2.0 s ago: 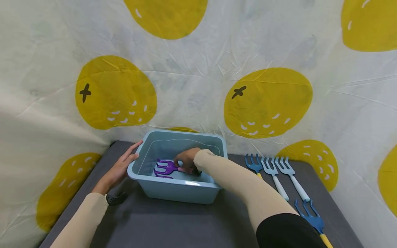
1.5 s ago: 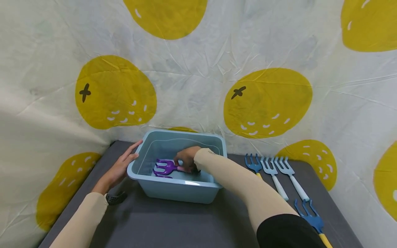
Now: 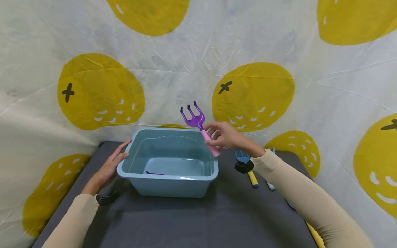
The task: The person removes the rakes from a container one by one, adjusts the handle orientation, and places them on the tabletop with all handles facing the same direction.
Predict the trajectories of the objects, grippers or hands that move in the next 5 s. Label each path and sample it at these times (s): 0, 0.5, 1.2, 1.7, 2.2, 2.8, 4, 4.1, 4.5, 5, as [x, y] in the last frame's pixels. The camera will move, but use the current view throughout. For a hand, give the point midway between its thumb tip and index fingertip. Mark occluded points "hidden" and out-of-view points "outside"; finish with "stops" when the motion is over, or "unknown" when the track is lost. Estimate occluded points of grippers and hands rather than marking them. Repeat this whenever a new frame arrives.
purple rake with pink handle: [202, 129] [235, 141] [272, 178] [283, 205] [287, 217] stops
right hand: [208, 138] [241, 149] [277, 187] [288, 214] [293, 226] [292, 225] [245, 145] [238, 142] [211, 138] [182, 151]

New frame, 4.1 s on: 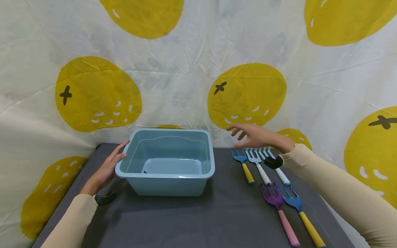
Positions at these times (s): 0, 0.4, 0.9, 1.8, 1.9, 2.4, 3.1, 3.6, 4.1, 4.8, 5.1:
purple rake with pink handle: [146, 172] [146, 172] [146, 172] [146, 172] [146, 172] [152, 173] [156, 172] [161, 162] [175, 141] [212, 131] [229, 141]
right hand: [233, 140] [207, 137] [179, 150] [177, 178] [177, 179] [176, 180] [173, 179] [176, 168] [189, 147] [222, 139] [236, 148]

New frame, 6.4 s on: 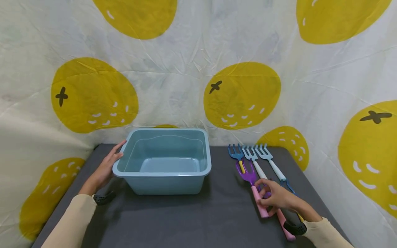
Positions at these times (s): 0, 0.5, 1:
purple rake with pink handle: [254, 187] [257, 203] [256, 206]
right hand: [260, 197] [264, 214] [264, 217]

